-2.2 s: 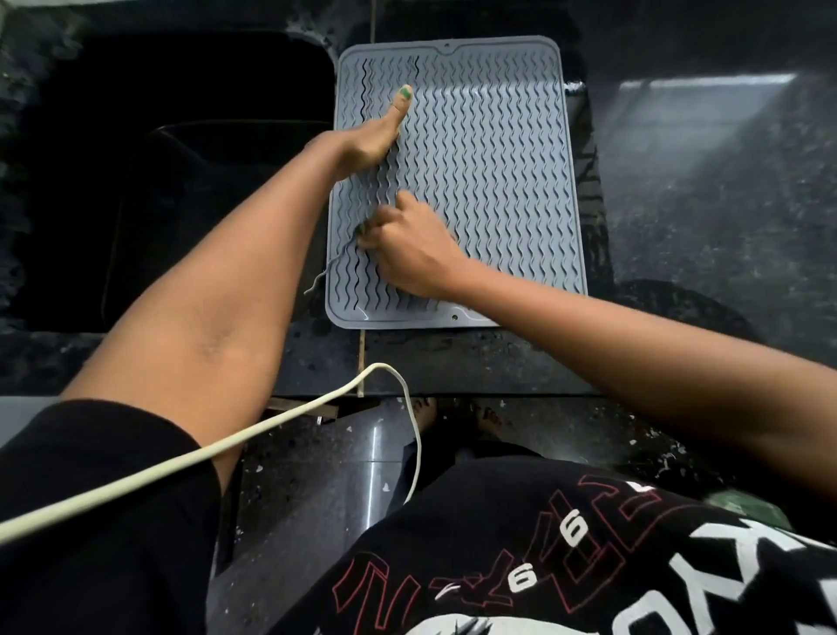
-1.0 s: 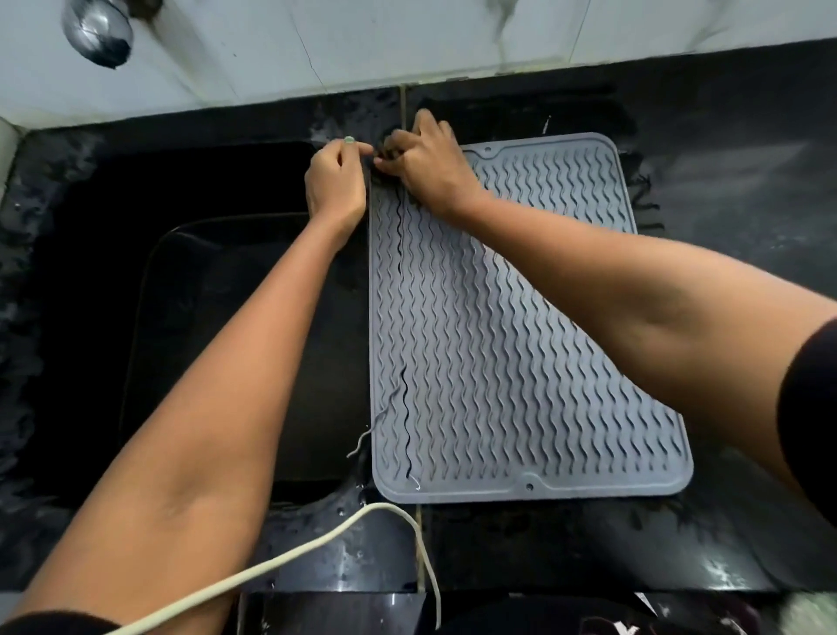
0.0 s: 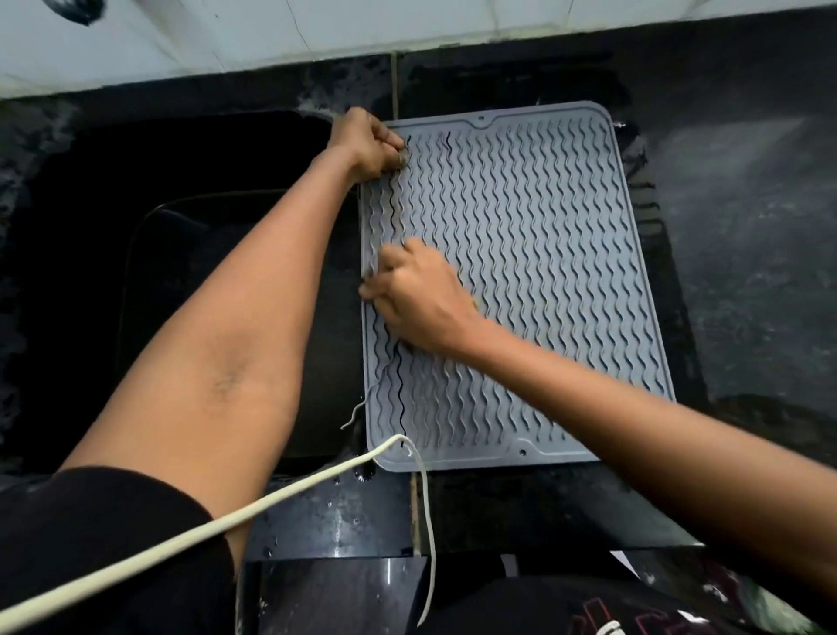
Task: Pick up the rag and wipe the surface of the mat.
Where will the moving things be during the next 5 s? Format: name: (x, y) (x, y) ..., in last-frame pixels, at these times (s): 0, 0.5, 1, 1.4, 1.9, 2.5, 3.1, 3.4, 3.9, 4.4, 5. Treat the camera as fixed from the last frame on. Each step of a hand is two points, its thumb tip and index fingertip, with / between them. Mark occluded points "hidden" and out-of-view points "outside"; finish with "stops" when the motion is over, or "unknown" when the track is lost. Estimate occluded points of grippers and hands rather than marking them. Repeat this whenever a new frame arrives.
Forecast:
brown striped rag: (390, 327) (384, 228) (434, 445) (378, 375) (482, 455) (551, 339) (552, 332) (524, 248) (423, 112) (427, 121) (486, 102)
left hand: (402, 162)/(398, 152) (399, 191)/(403, 175) (405, 210)/(415, 181) (410, 255)/(408, 219) (426, 250)/(419, 221) (509, 276)/(502, 288) (551, 284)/(547, 309) (492, 243)/(514, 249) (487, 178)/(447, 139) (490, 179)/(443, 137) (520, 187)/(493, 134)
right hand: (370, 283)/(371, 285) (386, 244)/(368, 223) (399, 396)/(369, 399) (384, 375)/(370, 360) (481, 425)/(429, 403) (626, 271)/(542, 299) (570, 275)/(586, 233) (524, 281)/(523, 212) (450, 125)/(414, 91) (437, 112)/(405, 111) (509, 108)/(476, 108)

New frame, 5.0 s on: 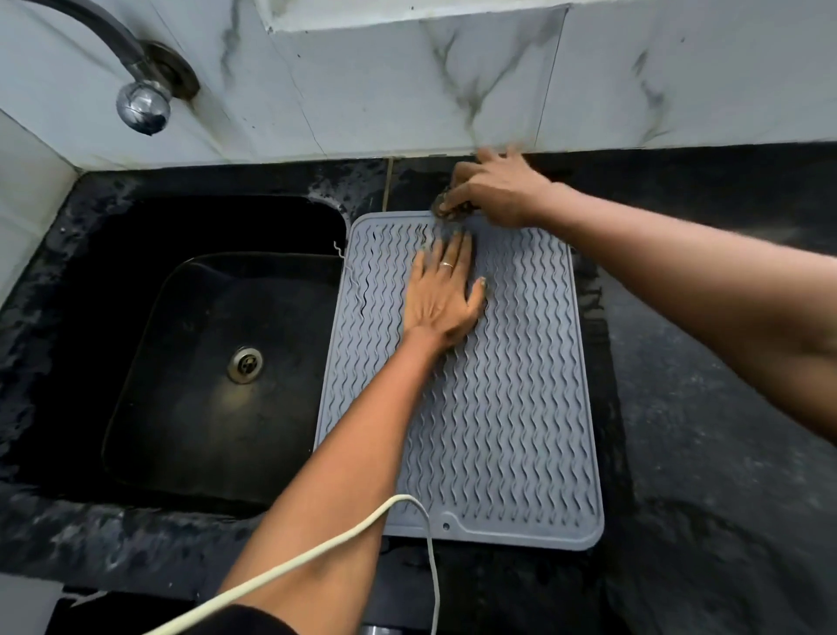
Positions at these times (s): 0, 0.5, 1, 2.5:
brown striped rag: (451, 206) (534, 209) (579, 260) (613, 554)
left hand: (478, 276)/(459, 230) (487, 280)/(460, 239) (528, 318)/(509, 275) (513, 386)/(507, 335)
right hand: (470, 212)/(444, 208) (571, 208)/(567, 204) (568, 238)/(543, 214) (558, 483)/(552, 468)

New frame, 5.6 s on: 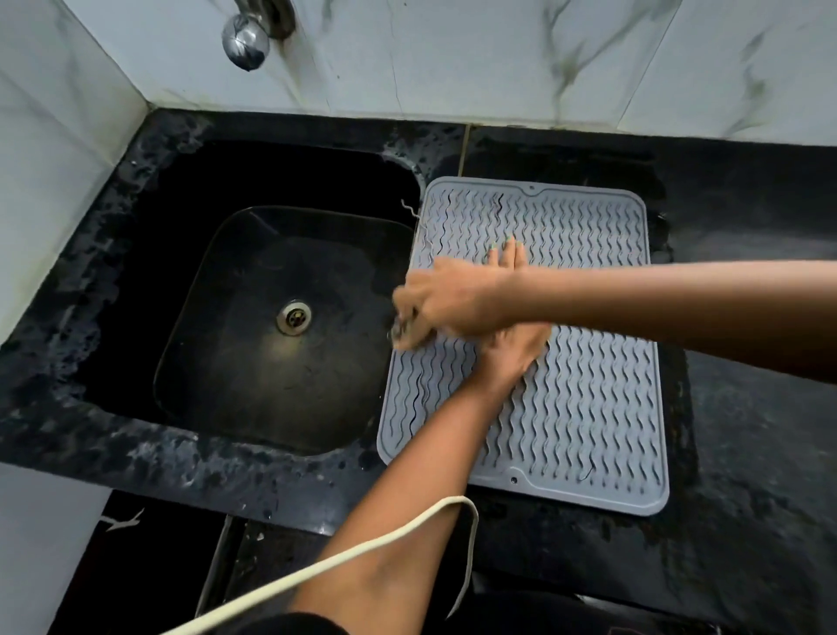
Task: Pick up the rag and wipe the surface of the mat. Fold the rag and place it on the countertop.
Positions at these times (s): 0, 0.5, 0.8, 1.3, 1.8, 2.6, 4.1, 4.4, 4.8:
brown striped rag: hidden (445, 173) (450, 164) (562, 251) (615, 255) (589, 260) (662, 214) (749, 408) outside

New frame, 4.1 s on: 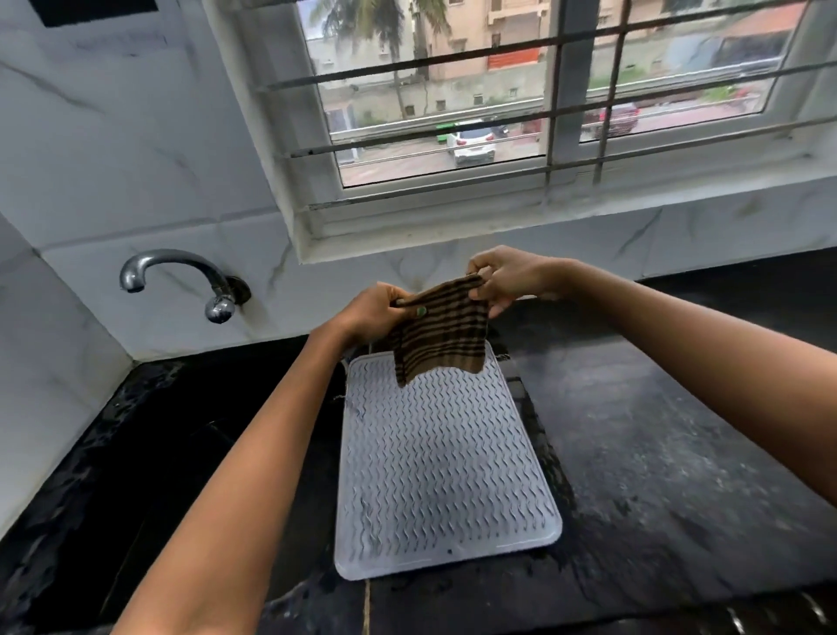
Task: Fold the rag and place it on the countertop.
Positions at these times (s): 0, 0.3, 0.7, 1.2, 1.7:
brown striped rag: (441, 331) (526, 413) (634, 487) (615, 514) (640, 552)
left hand: (422, 310)/(424, 317) (492, 379)/(497, 382) (603, 520)/(602, 518) (606, 538)/(579, 491) outside/(624, 587)
right hand: (474, 292)/(470, 290) (556, 356)/(545, 361) (695, 494)/(673, 493) (609, 533)/(591, 483) outside/(639, 583)

